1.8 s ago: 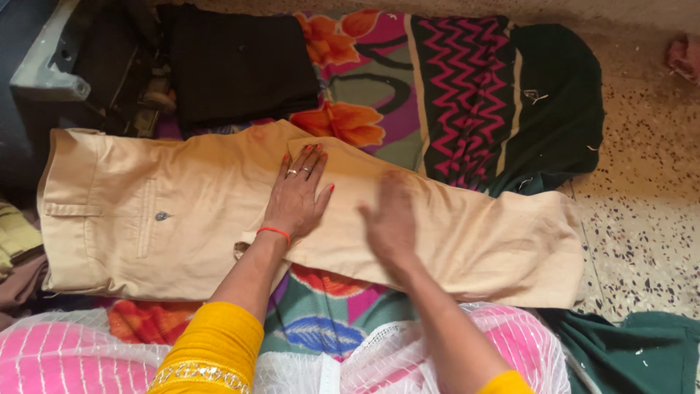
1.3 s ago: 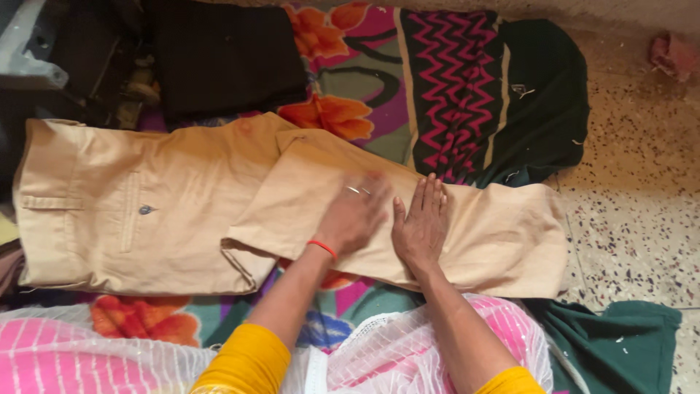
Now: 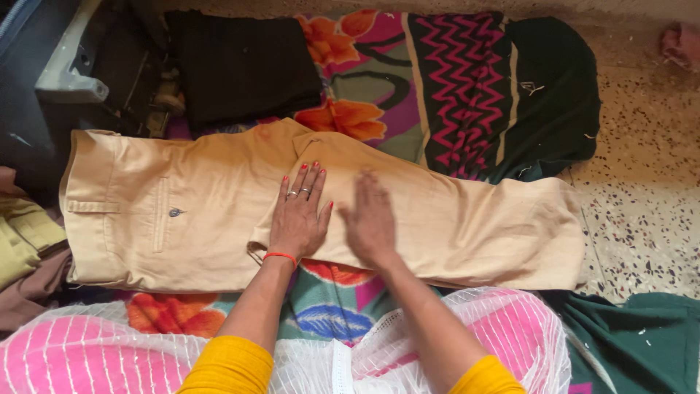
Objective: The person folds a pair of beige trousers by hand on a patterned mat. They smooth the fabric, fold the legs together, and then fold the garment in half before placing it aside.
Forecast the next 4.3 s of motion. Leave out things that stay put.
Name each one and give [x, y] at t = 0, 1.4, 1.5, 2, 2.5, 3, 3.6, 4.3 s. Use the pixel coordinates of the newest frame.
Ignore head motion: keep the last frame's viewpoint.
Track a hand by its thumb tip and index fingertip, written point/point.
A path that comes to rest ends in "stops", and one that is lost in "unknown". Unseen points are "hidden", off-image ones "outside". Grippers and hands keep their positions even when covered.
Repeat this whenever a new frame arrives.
left hand: [329, 205]/[323, 169] [379, 224]/[368, 191] [383, 232]/[378, 197] [329, 207]/[314, 169] [327, 207]/[314, 170] [326, 206]/[312, 168] [375, 224]/[354, 188] [333, 209]/[322, 173]
right hand: [344, 205]/[364, 176] [409, 211]/[440, 195] [410, 210]/[441, 195] [382, 208]/[415, 190] [403, 198]/[428, 174] [338, 219]/[360, 189] [406, 208]/[438, 190] [345, 208]/[370, 181]

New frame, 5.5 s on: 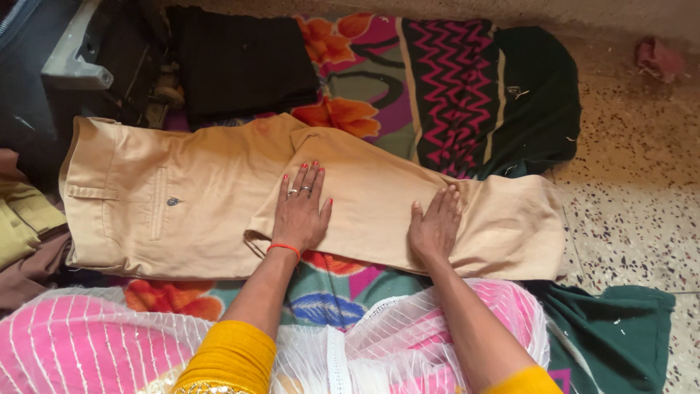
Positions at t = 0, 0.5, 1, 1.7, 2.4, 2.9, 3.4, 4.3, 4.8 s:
beige trousers: [306, 205] [308, 200] [304, 208] [306, 195] [290, 197] [278, 199] stops
left hand: [330, 201]/[320, 167] [386, 185]/[385, 175] [417, 184]/[412, 174] [357, 112]/[349, 108] [364, 228]/[348, 189] [383, 243]/[362, 191] [388, 253]/[365, 189] [353, 268]/[371, 196] [347, 260]/[364, 206]
right hand: [416, 204]/[446, 188] [399, 268]/[403, 252] [397, 266]/[398, 257] [378, 240]/[380, 225] [402, 228]/[392, 220] [504, 226]/[508, 218] [494, 221]/[497, 205] [462, 202]/[467, 204] [501, 202]/[502, 196]

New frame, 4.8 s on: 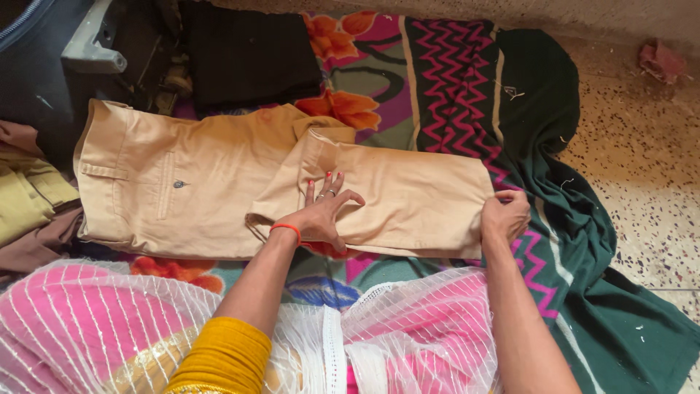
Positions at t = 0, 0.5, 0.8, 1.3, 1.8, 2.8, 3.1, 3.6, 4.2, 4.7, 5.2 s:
beige trousers: [279, 188] [280, 186] [279, 187] [275, 186] [274, 186] [275, 189] [274, 189] [266, 187] [269, 181] stops
left hand: [341, 254]/[359, 202] [341, 243]/[356, 207] [347, 253]/[363, 221] [345, 249]/[343, 231] [307, 235]/[322, 219] [310, 242]/[319, 229] [310, 243]/[320, 232] [316, 241]/[320, 233] [340, 208]/[341, 184] [348, 187]/[330, 152] [333, 186]/[325, 152]
right hand: [492, 202]/[494, 197] [472, 211]/[493, 204] [480, 223]/[486, 207] [489, 224]/[489, 211] [478, 220]/[483, 206] [355, 247]/[357, 240] [354, 247]/[359, 241] [350, 248]/[355, 242] [357, 207]/[361, 206] [396, 205]/[424, 189] [395, 202]/[421, 186]

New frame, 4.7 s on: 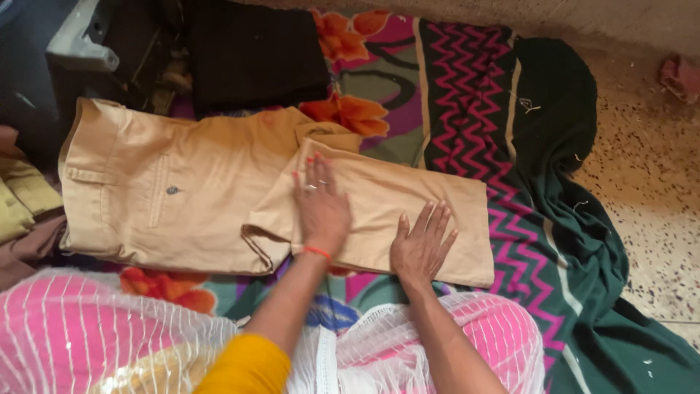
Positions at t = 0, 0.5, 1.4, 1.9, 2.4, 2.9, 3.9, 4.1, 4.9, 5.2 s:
left hand: [355, 196]/[338, 159] [340, 195]/[332, 159] [408, 218]/[402, 183] [359, 194]/[349, 158] [359, 194]/[350, 160] [391, 209]/[370, 169] [382, 204]/[365, 167] [398, 222]/[388, 184] stops
right hand: [404, 216]/[434, 200] [404, 213]/[432, 197] [422, 191]/[448, 172] [395, 195]/[421, 171] [438, 198]/[467, 175] [440, 200]/[468, 178] [442, 193]/[476, 177] [437, 192]/[470, 175] [466, 209]/[492, 210] [462, 213]/[498, 210]

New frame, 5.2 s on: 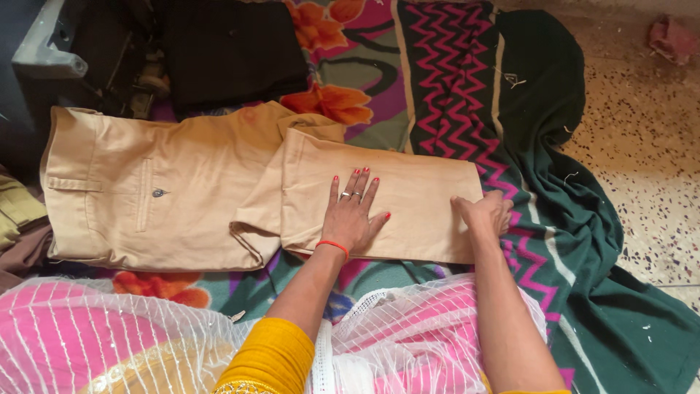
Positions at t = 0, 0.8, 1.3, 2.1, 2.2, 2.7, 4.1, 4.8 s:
beige trousers: [260, 193] [261, 189] [262, 190] [329, 188] [331, 188] [307, 195] [255, 194] [250, 191]
left hand: [387, 214]/[375, 178] [387, 213]/[375, 177] [386, 213]/[374, 177] [489, 238]/[487, 206] [492, 247]/[492, 217] [435, 183]/[437, 186] [382, 185]/[388, 154] [399, 204]/[391, 167]
right hand: [452, 201]/[488, 196] [450, 195]/[460, 181] [453, 198]/[468, 193] [593, 149]/[609, 142] [601, 152]/[620, 147] [536, 168]/[543, 152] [408, 203]/[406, 199] [403, 187]/[410, 157]

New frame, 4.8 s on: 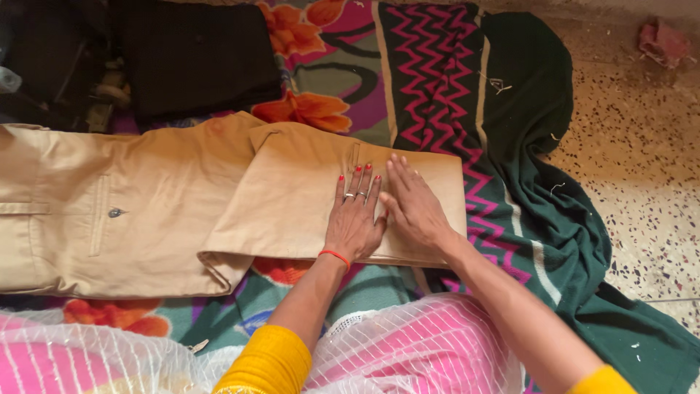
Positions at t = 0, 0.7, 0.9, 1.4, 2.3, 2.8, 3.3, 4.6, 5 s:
beige trousers: [230, 208] [230, 208] [230, 208] [230, 208] [230, 208] [230, 208] [234, 211] [252, 210] [227, 208]
left hand: [386, 215]/[377, 176] [386, 212]/[375, 174] [385, 213]/[373, 175] [388, 214]/[375, 174] [377, 205]/[361, 166] [375, 204]/[361, 165] [386, 214]/[369, 179] [376, 169]/[383, 178] [333, 183]/[320, 148]
right hand: [390, 197]/[396, 165] [402, 234]/[406, 194] [429, 209]/[446, 174] [428, 183]/[449, 151] [418, 210]/[431, 176] [413, 189]/[434, 157] [449, 206]/[470, 210] [478, 159]/[485, 152] [340, 204]/[340, 192]

